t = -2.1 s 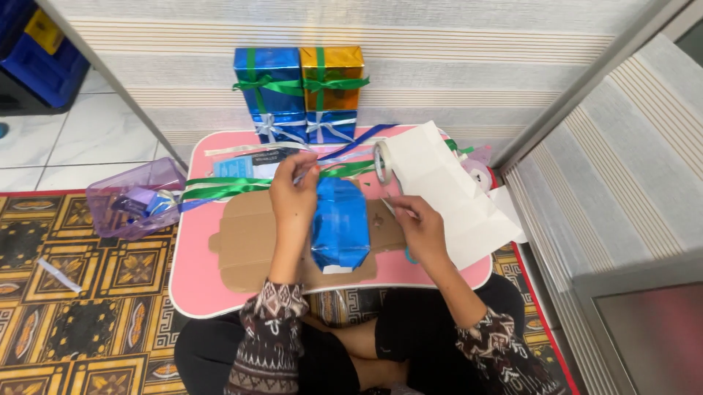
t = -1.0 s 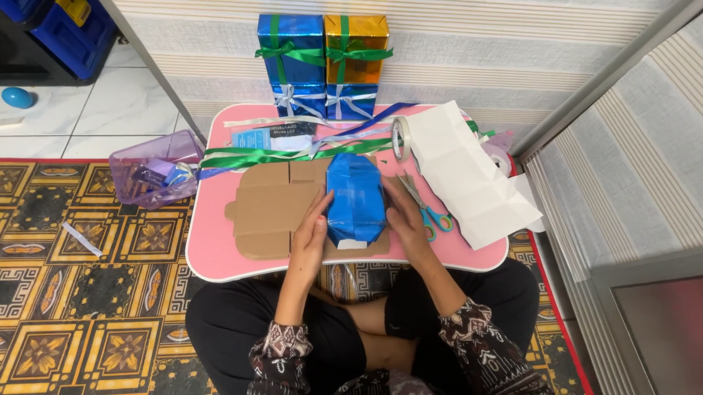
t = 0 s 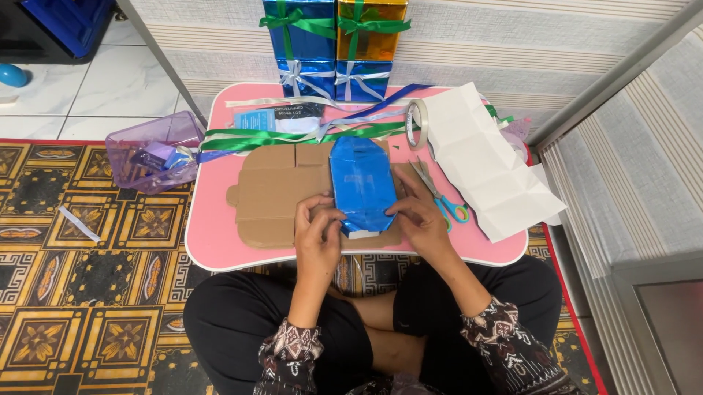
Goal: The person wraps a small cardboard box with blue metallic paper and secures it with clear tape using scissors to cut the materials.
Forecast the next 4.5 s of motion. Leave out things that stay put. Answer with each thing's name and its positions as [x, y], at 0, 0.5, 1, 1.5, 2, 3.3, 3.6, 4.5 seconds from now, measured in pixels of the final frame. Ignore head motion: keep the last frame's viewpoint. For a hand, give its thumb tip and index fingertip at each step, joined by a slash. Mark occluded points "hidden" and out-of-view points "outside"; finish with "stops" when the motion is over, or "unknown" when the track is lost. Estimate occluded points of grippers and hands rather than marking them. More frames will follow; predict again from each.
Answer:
left hand: [337, 220]/[343, 221] [335, 218]/[349, 219] [341, 220]/[346, 218] [344, 220]/[348, 203] [343, 216]/[349, 210] [340, 216]/[347, 225] [343, 221]/[350, 222] [347, 218]/[344, 223]
right hand: [394, 212]/[384, 211] [388, 209]/[384, 215] [389, 213]/[395, 213] [378, 213]/[383, 200] [376, 211]/[388, 208] [381, 216]/[383, 221] [383, 214]/[384, 218] [376, 221]/[386, 214]

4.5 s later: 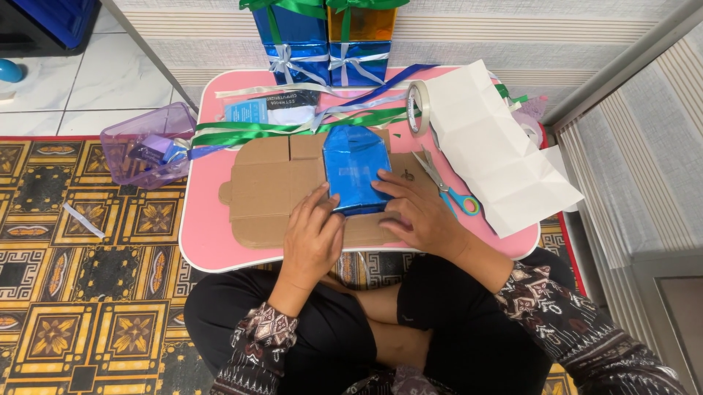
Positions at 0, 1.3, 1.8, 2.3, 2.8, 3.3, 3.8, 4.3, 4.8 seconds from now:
roll of clear tape: [417, 109] [417, 109] [417, 109] [414, 106] [415, 95] [414, 141] [413, 195] [412, 258] [374, 260]
left hand: [344, 217]/[341, 222] [350, 211]/[352, 193] [350, 208]/[354, 191] [351, 209]/[354, 192] [351, 208]/[354, 192] [352, 207]/[356, 190] [353, 206]/[357, 191] [350, 206]/[360, 183] [355, 204]/[362, 181]
right hand: [375, 220]/[385, 212] [373, 207]/[375, 202] [467, 140]/[463, 131] [437, 124]/[413, 127] [434, 123]/[425, 134] [444, 127]/[443, 125] [444, 118]/[444, 117] [395, 219]/[391, 224] [376, 218]/[369, 219]

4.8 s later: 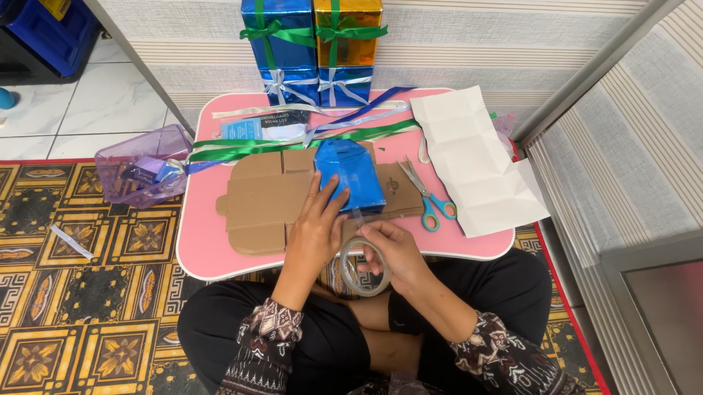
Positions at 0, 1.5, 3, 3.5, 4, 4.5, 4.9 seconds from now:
roll of clear tape: [364, 267] [369, 261] [367, 256] [367, 254] [370, 247] [378, 246] [375, 254]
right hand: [364, 228]/[358, 230] [362, 222]/[359, 227] [388, 234]/[376, 223] [383, 227]/[376, 220] [387, 236]/[379, 216] [386, 230]/[387, 209] [371, 248]/[372, 229]

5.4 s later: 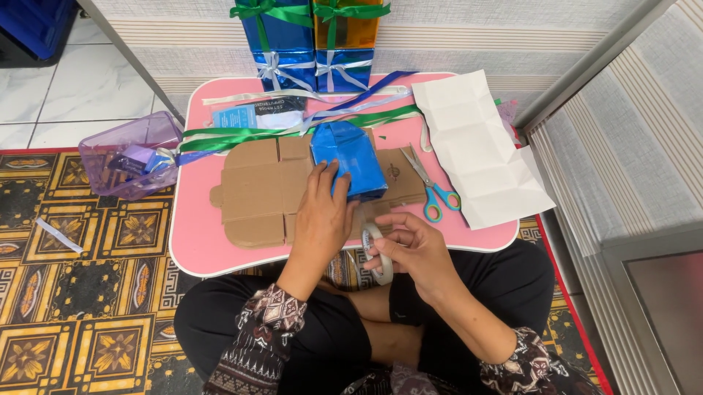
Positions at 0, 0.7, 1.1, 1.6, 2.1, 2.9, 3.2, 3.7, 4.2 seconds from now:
roll of clear tape: [377, 252] [380, 258] [380, 258] [368, 263] stops
scissors with turquoise handles: [431, 185] [431, 185] [431, 185] [427, 188] [431, 195] [419, 190] [412, 194] [424, 180] [434, 206]
left hand: [355, 201]/[348, 176] [360, 250]/[350, 220] [364, 241]/[368, 228] stops
right hand: [375, 243]/[375, 221] [380, 239]/[379, 220] [389, 228]/[389, 215] [433, 214]/[439, 188] [436, 209]/[438, 181] [428, 209]/[432, 178] [417, 221]/[435, 212] [424, 205]/[437, 208] [460, 211]/[453, 190]

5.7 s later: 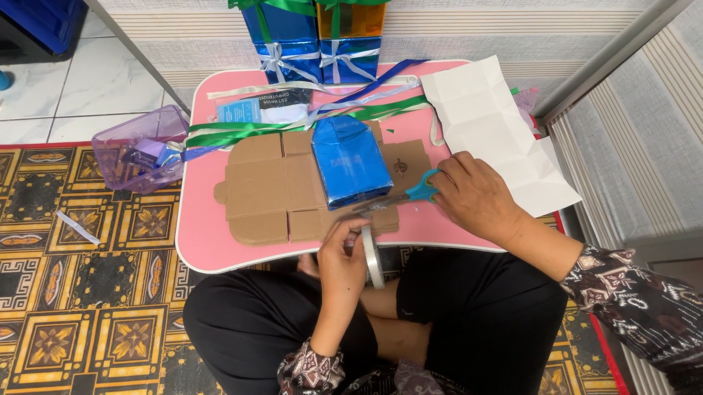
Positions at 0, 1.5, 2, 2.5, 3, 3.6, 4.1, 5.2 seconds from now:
roll of clear tape: [371, 256] [325, 238] [318, 203] [298, 198] [292, 198] [328, 249] [406, 252] [440, 197]
scissors with turquoise handles: [404, 195] hidden [410, 176] stops
left hand: [364, 234]/[369, 222] [330, 202]/[335, 196] [327, 171]/[336, 168] [299, 165]/[310, 158] [297, 167]/[305, 157] [337, 216]/[342, 206] [413, 220]/[422, 214] [425, 221]/[440, 218]
right hand: [438, 187]/[440, 180] [397, 160]/[391, 141] [352, 195]/[351, 155] [381, 156]/[393, 123] [379, 184]/[387, 146] [412, 184]/[413, 162] [417, 213]/[418, 186] [410, 153]/[409, 149]

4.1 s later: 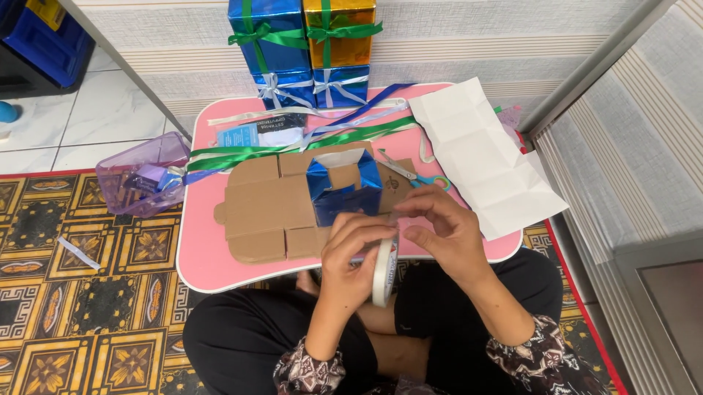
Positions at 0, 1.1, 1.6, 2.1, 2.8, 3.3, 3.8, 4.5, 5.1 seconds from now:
small box in blue metallic paper: [344, 190] [344, 190] [344, 190] [344, 190] [344, 190] [323, 231] [326, 232] stops
roll of clear tape: [384, 270] [422, 214] [418, 212] [422, 226] [397, 238] stops
left hand: [392, 239]/[401, 232] [411, 238]/[426, 235] [417, 251]/[429, 233] [405, 262]/[412, 235] [312, 263]/[301, 231] [317, 263]/[316, 241] [319, 252]/[318, 246] [325, 240]/[293, 205] [325, 234]/[318, 216]
right hand: [398, 232]/[399, 206] [396, 174]/[395, 170] [385, 181]/[386, 176] [395, 166]/[397, 156] [358, 255]/[364, 210] [353, 256]/[355, 227] [352, 247]/[354, 229] [348, 232]/[373, 186] [348, 232]/[346, 207]

